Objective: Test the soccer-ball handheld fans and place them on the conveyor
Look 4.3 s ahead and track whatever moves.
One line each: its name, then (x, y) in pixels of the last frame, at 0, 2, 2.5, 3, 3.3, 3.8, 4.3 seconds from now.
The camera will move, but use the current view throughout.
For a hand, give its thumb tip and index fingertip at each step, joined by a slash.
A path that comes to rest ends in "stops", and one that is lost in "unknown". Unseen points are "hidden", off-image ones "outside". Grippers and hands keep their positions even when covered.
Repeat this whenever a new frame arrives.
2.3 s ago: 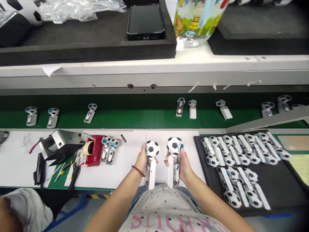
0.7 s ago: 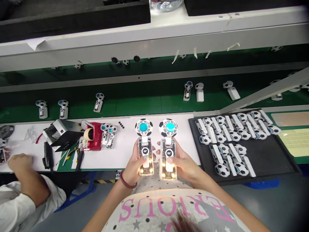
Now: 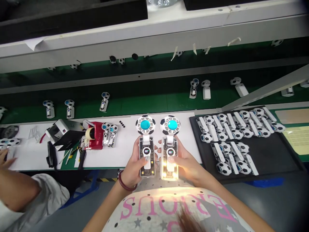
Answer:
soccer-ball handheld fan: (146, 146) hidden (141, 110) (146, 106) (148, 105) (155, 76) (155, 76)
soccer-ball handheld fan: hidden hidden (184, 134) (178, 130) (178, 101) (179, 77) (179, 77)
soccer-ball handheld fan: (104, 102) (104, 102) (104, 102) (104, 102) (104, 102) (127, 83) hidden
left hand: (150, 155)/(145, 136) (143, 175)/(150, 156) unknown
right hand: (169, 157)/(166, 135) (210, 138)/(199, 130) unknown

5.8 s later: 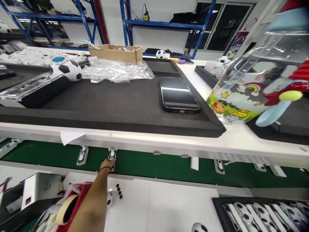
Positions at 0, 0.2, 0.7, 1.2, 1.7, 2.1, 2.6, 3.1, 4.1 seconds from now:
soccer-ball handheld fan: (112, 157) (131, 159) (140, 205) outside outside hidden hidden hidden hidden
left hand: (116, 157)/(115, 158) (133, 158)/(133, 159) (131, 176)/(143, 183) (139, 222)/outside outside unknown

